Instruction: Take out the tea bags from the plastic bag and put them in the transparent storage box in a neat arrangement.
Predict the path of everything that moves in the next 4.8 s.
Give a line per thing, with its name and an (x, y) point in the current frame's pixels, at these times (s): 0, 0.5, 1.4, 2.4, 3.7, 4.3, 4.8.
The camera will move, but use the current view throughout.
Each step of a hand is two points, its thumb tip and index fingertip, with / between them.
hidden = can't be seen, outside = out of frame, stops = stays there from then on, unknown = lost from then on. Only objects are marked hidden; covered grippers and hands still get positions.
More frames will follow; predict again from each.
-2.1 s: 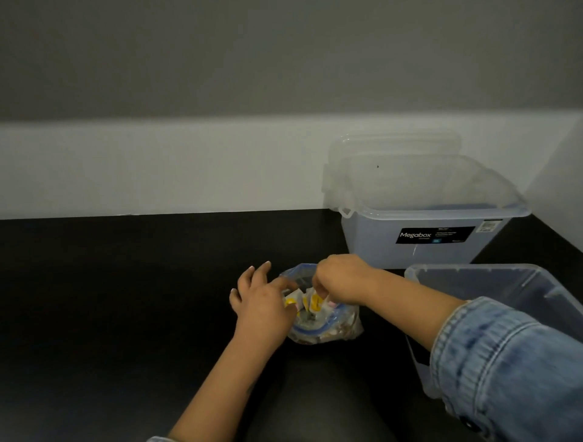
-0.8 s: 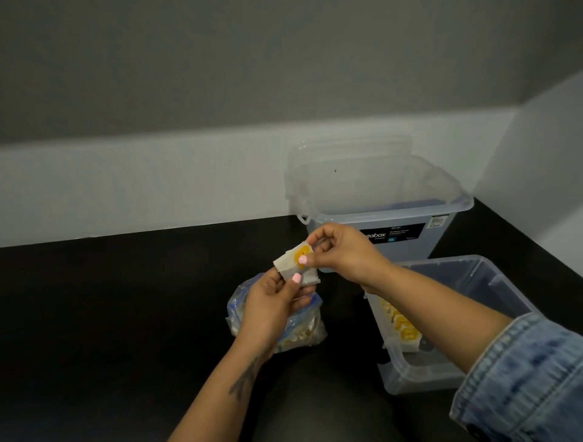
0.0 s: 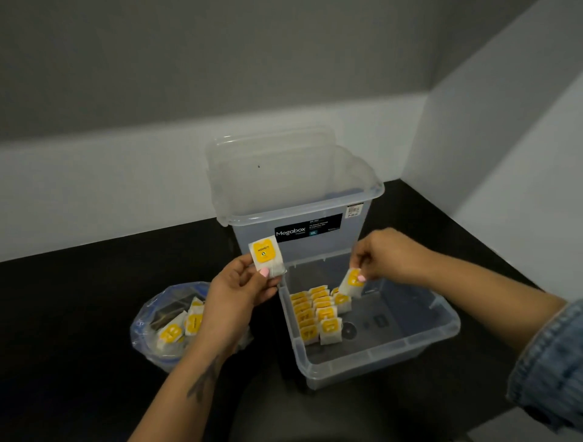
tea bag with yellow tag: (353, 283) (342, 300) stops
tea bag with yellow tag: (267, 256) (269, 256) (278, 258) (333, 269) (347, 311) stops
left hand: (265, 268)/(268, 252) (268, 267)/(270, 251) (277, 271)/(277, 253) (327, 276)/(315, 240) (248, 281)/(254, 254) (151, 310)/(154, 293) (135, 324)/(137, 307)
right hand: (355, 272)/(348, 269) (349, 291)/(341, 294) (358, 318)/(337, 313) (327, 262)/(325, 257) (342, 294)/(344, 288) (196, 297)/(179, 301) (193, 310)/(191, 315)

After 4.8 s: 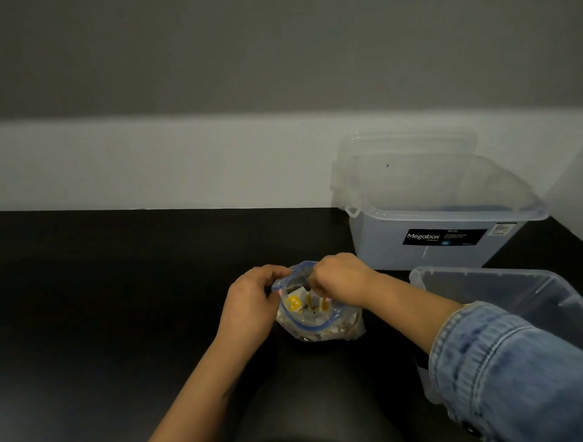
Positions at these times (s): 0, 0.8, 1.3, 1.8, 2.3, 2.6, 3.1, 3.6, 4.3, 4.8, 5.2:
tea bag with yellow tag: (321, 303) (301, 265) (285, 267) (335, 259) (384, 259) (407, 256) (419, 258) (445, 264) (442, 261) (441, 264) (452, 268)
tea bag with yellow tag: hidden hidden (320, 290) (357, 262) (435, 244) (522, 313) (488, 346) stops
tea bag with yellow tag: hidden hidden hidden (348, 273) (399, 267) (418, 262) (428, 266) (455, 274) (524, 315) (493, 352) (490, 361)
left hand: (287, 286)/(297, 271) (301, 275)/(300, 262) (284, 275)/(288, 269) (327, 258)/(344, 261) (398, 279)/(394, 263) (417, 273)/(416, 259) (431, 278)/(419, 260) (456, 288)/(449, 270) (432, 265)/(442, 262) (431, 267)/(438, 266) (442, 273)/(447, 268)
right hand: (322, 289)/(324, 293) (322, 270)/(319, 264) (320, 276)/(319, 276) (354, 260)/(353, 247) (442, 239)/(449, 235) (520, 305)/(518, 300) (492, 326)/(488, 331) (488, 308)/(488, 300) (526, 311)/(524, 303) (496, 334)/(496, 340) (493, 345)/(489, 342)

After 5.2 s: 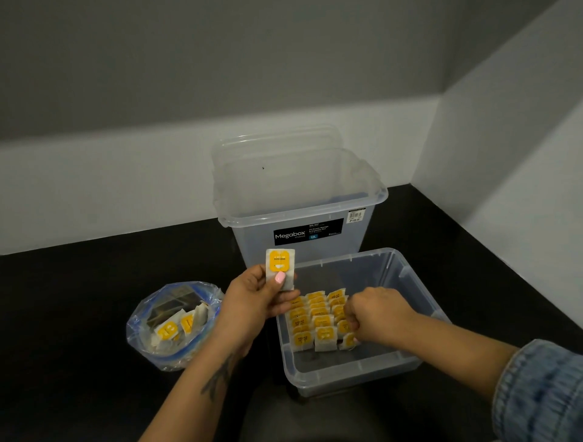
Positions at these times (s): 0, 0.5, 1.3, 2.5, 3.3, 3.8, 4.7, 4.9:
tea bag with yellow tag: (280, 268) (318, 272) (361, 293) hidden (355, 292) stops
tea bag with yellow tag: hidden hidden hidden hidden hidden (139, 281) (163, 262) (222, 241)
tea bag with yellow tag: hidden hidden hidden hidden hidden (151, 292) (177, 291) (215, 283)
left hand: (281, 272)/(288, 266) (318, 275)/(320, 265) (299, 297)/(302, 266) (177, 299)/(192, 276) (134, 315)/(133, 280) (107, 274)/(130, 268) (180, 295)/(195, 277) (218, 283)/(225, 271)
right hand: (350, 326)/(349, 323) (328, 265)/(325, 252) (374, 280)/(367, 279) (286, 267)/(293, 260) (183, 316)/(182, 315) (149, 281)/(146, 275) (189, 251)/(170, 248) (243, 234)/(229, 229)

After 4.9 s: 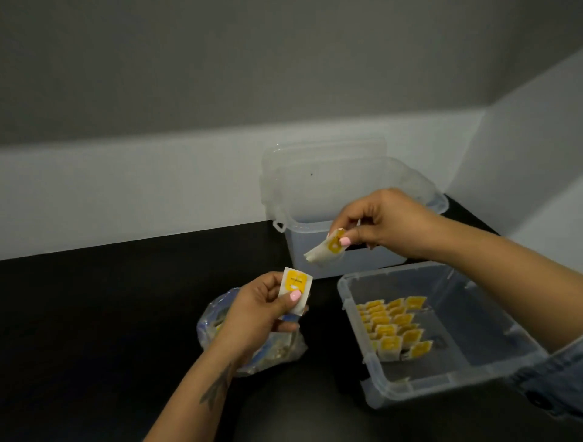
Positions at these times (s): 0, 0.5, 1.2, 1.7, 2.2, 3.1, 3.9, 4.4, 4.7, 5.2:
tea bag with yellow tag: (327, 248) (447, 294) (418, 307) (442, 309) (442, 309) hidden hidden hidden hidden hidden
tea bag with yellow tag: (295, 290) (374, 283) (391, 291) (414, 286) (446, 299) (424, 318) (422, 316) stops
tea bag with yellow tag: hidden hidden hidden hidden hidden hidden hidden hidden (250, 316) (205, 287)
left hand: (299, 290)/(304, 278) (376, 281)/(381, 276) (392, 288)/(398, 280) (416, 284)/(414, 271) (417, 294)/(400, 262) (410, 297)/(403, 267) (238, 294)/(251, 282) (217, 325)/(225, 296) (212, 316)/(223, 289) (209, 293)/(207, 268)
right hand: (335, 241)/(327, 236) (446, 285)/(439, 284) (425, 294)/(416, 293) (418, 274)/(415, 268) (442, 286)/(439, 287) (429, 298)/(422, 300) (316, 290)/(318, 283) (253, 318)/(252, 315) (252, 300)/(245, 297) (231, 288)/(231, 292)

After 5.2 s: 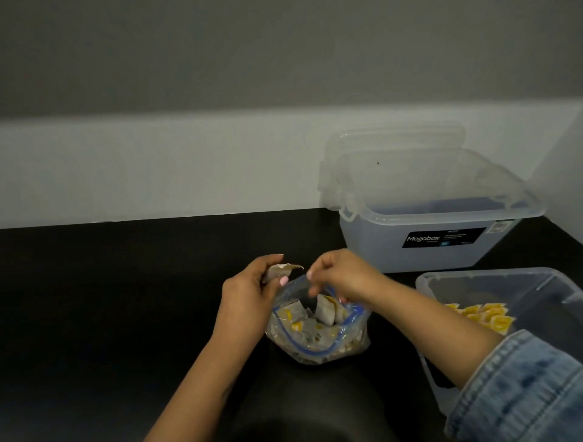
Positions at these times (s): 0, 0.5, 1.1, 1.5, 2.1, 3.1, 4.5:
tea bag with yellow tag: (281, 272) (267, 272) (285, 261) (335, 251) (427, 275) (494, 272) (541, 346)
tea bag with yellow tag: hidden hidden (325, 254) (354, 266) (444, 278) (524, 337) hidden
left hand: (285, 277)/(283, 252) (274, 285)/(265, 259) (297, 268)/(296, 262) (338, 255)/(356, 260) (452, 283)/(447, 277) (500, 287)/(502, 274) (513, 315)/(499, 273)
right hand: (304, 274)/(304, 278) (303, 332)/(293, 312) (329, 258)/(330, 249) (348, 263)/(342, 248) (445, 271)/(416, 251) (525, 322)/(519, 325) (539, 328)/(539, 330)

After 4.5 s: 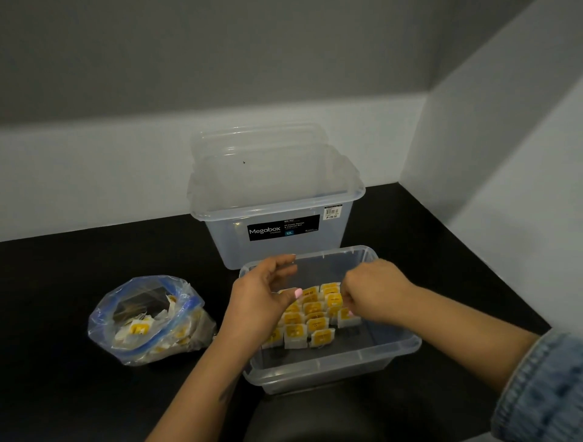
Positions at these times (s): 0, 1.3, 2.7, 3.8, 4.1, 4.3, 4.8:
tea bag with yellow tag: (348, 315) hidden hidden hidden (336, 319) stops
tea bag with yellow tag: hidden hidden (127, 284) (133, 272) (198, 268) (239, 270) (344, 299)
tea bag with yellow tag: hidden hidden (131, 299) (140, 263) (181, 255) (217, 252) (269, 258)
left hand: (300, 291)/(294, 254) (118, 289)/(122, 284) (138, 319)/(128, 260) (136, 262)/(162, 261) (191, 263)/(209, 256) (233, 267)/(241, 252) (270, 261)/(281, 257)
right hand: (346, 300)/(349, 301) (190, 292)/(197, 285) (130, 282)/(127, 270) (135, 260)/(129, 251) (204, 259)/(199, 251) (243, 246)/(237, 247) (339, 288)/(333, 285)

